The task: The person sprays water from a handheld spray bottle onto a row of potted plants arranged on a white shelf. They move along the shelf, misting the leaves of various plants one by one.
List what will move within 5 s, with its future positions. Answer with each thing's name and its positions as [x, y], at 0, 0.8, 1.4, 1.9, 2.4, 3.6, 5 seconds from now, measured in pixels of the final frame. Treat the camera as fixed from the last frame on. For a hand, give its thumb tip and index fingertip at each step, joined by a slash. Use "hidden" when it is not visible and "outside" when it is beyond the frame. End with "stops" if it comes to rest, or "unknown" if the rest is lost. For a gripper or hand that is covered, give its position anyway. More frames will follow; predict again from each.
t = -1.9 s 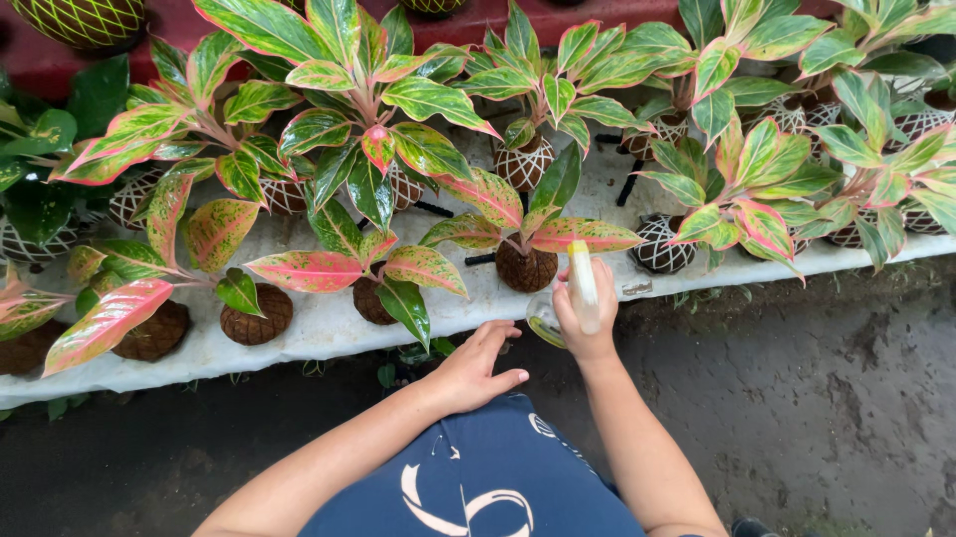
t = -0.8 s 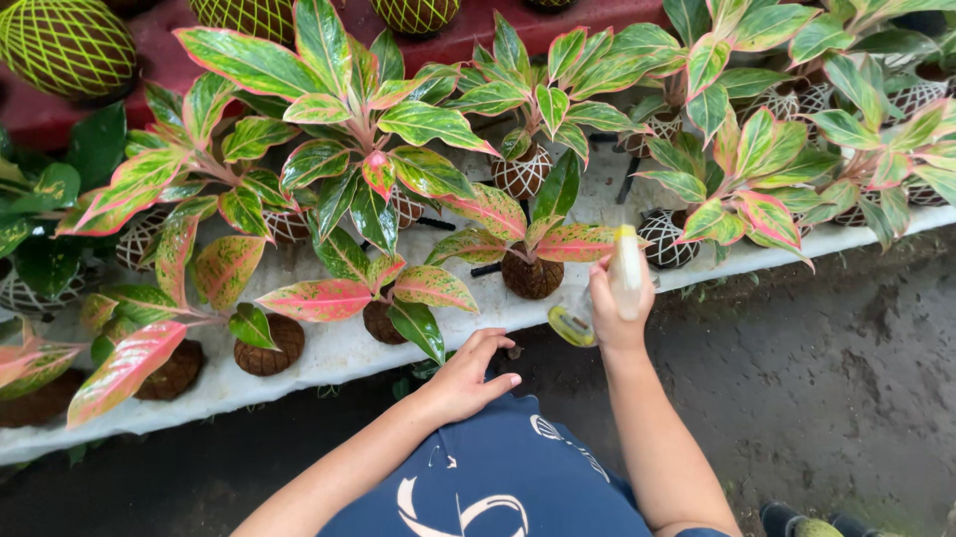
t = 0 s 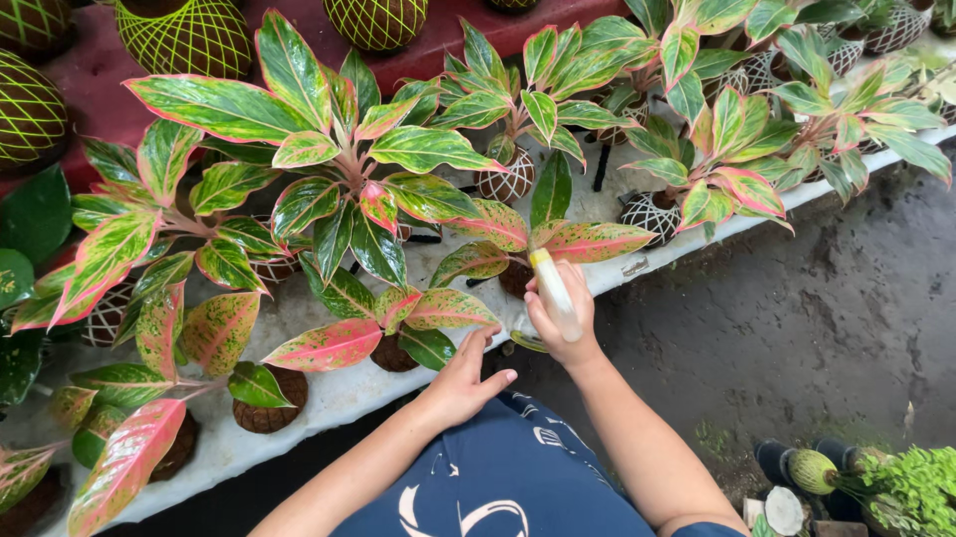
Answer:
clear spray bottle with white head and yellow nozzle: [548, 304] [567, 301] [594, 278] [615, 280] [591, 292] [605, 297] [680, 248]
left hand: [514, 377]/[500, 331] [549, 394]/[546, 362] [571, 382]/[562, 351] [580, 381]/[570, 351] [584, 381]/[573, 350] [589, 382]/[576, 354] [634, 318]/[620, 282]
right hand: [528, 296]/[534, 277] [547, 296]/[551, 276] [574, 271]/[579, 245] [597, 269]/[602, 252] [573, 291]/[576, 273] [587, 290]/[590, 270] [662, 241]/[669, 221]

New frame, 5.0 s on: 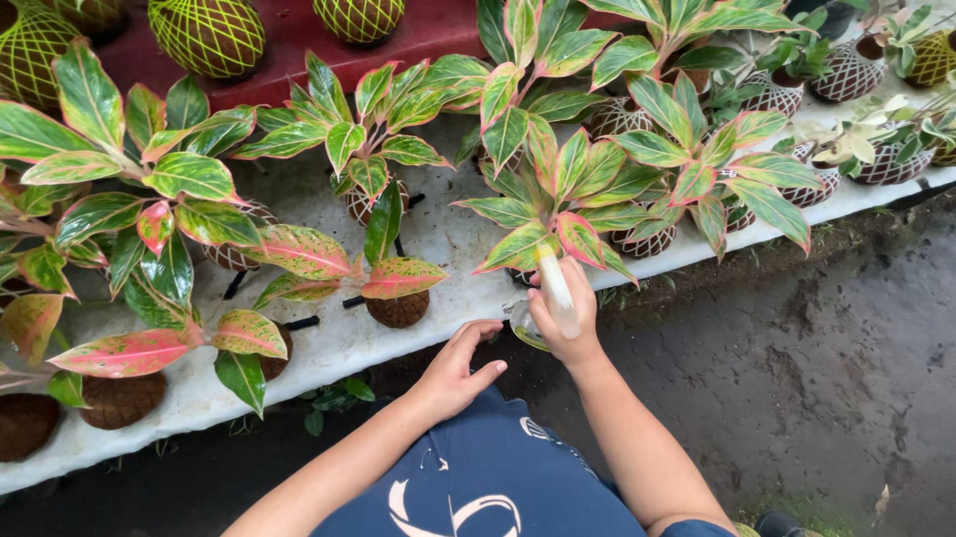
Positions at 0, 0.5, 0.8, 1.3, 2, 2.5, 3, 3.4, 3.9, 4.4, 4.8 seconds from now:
clear spray bottle with white head and yellow nozzle: [548, 303] [573, 303] [572, 310] [568, 295] [569, 295] [552, 310] [525, 295] [525, 313] [547, 313] [596, 332] [587, 370]
left hand: [503, 367]/[499, 327] [512, 361]/[512, 318] [524, 349]/[522, 302] [527, 334]/[521, 276] [498, 340]/[509, 302] [496, 347]/[511, 315] [504, 345]/[511, 303] [522, 352]/[525, 315] [532, 354]/[534, 308] [563, 383]/[570, 338] [585, 402]/[568, 339]
right hand: [532, 292]/[540, 273] [560, 287]/[573, 263] [558, 294]/[568, 279] [551, 283]/[564, 263] [555, 280]/[568, 264] [538, 299]/[554, 274] [512, 292]/[520, 270] [512, 308]/[518, 290] [533, 306]/[536, 286] [582, 328]/[588, 308] [578, 370]/[577, 350]

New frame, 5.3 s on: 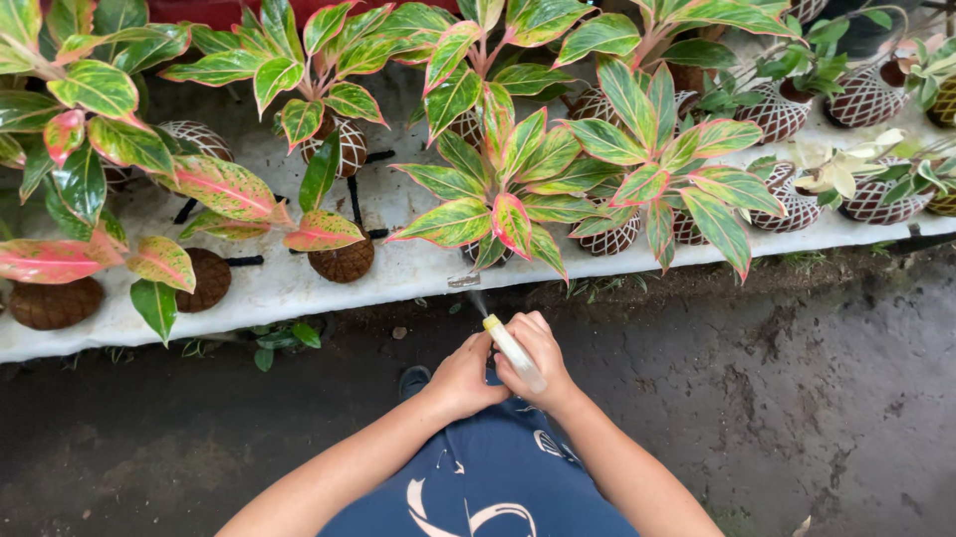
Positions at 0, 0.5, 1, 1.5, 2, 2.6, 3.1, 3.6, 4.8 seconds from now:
clear spray bottle with white head and yellow nozzle: [512, 361] [522, 347] [462, 312] [463, 318] [453, 346] [429, 351] [412, 329] [418, 337] [448, 304]
left hand: [512, 392]/[500, 334] [516, 395]/[500, 317] [480, 293]/[471, 273] [490, 306]/[477, 288] [479, 337]/[467, 319] [450, 332]/[436, 321] [423, 309]/[413, 298] [437, 315]/[426, 309] [465, 284]/[457, 251]
right hand: [501, 358]/[500, 340] [498, 345]/[515, 316] [469, 368]/[488, 305] [478, 370]/[483, 332] [478, 383]/[477, 349] [473, 391]/[468, 359] [466, 388]/[461, 351] [466, 386]/[462, 351] [494, 369]/[494, 334]

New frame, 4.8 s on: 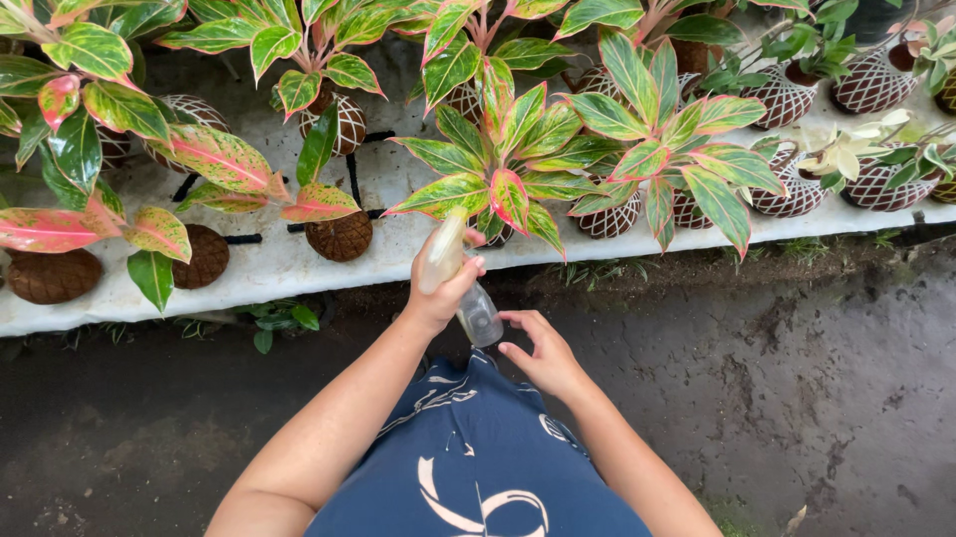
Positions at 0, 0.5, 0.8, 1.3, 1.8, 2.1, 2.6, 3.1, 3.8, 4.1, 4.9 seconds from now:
clear spray bottle with white head and yellow nozzle: [459, 283] [460, 293] [511, 315] [582, 313] [532, 307] [520, 298] [488, 335] [482, 348] [505, 362] [489, 327] [394, 311]
left hand: [476, 264]/[468, 231] [482, 261]/[469, 234] [542, 341]/[506, 263] [516, 349]/[510, 306] [467, 337]/[466, 312] [448, 340]/[452, 320] [441, 338]/[465, 332] [453, 353]/[463, 348] [434, 353]/[447, 347] [421, 354]/[434, 348] [391, 346]/[404, 337]
right hand: [501, 350]/[501, 316] [492, 343]/[509, 276] [497, 335]/[518, 264] [566, 291]/[571, 274] [528, 280]/[540, 239] [520, 275]/[528, 247] [480, 324]/[487, 297] [473, 334]/[479, 316] [501, 342]/[513, 326] [484, 308]/[498, 286] [385, 309]/[387, 287]

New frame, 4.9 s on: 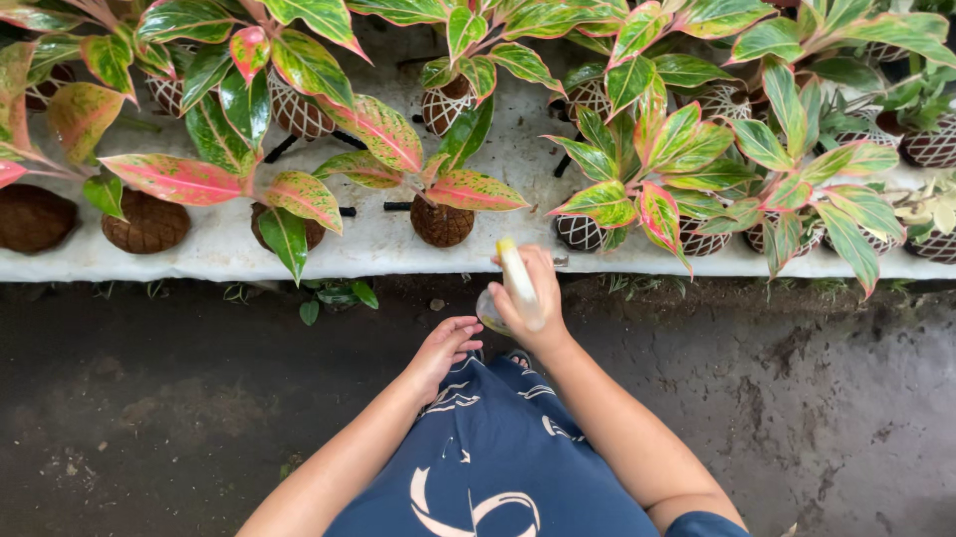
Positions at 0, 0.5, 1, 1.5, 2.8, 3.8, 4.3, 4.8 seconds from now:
clear spray bottle with white head and yellow nozzle: [508, 291] [509, 341] [595, 337] [626, 339] [684, 332] [673, 313] [625, 312] [627, 305]
left hand: [468, 328]/[476, 320] [480, 330]/[487, 326] [490, 332]/[499, 327] [521, 330]/[528, 327] [579, 324]/[584, 319] [561, 304]/[568, 302] [552, 298]/[560, 298] [573, 310]/[578, 291]
right hand: [498, 289]/[504, 267] [497, 337]/[498, 326] [586, 320]/[594, 309] [621, 328]/[634, 313] [675, 321]/[682, 301] [666, 296]/[677, 286] [617, 305]/[627, 291] [616, 287]/[626, 276]

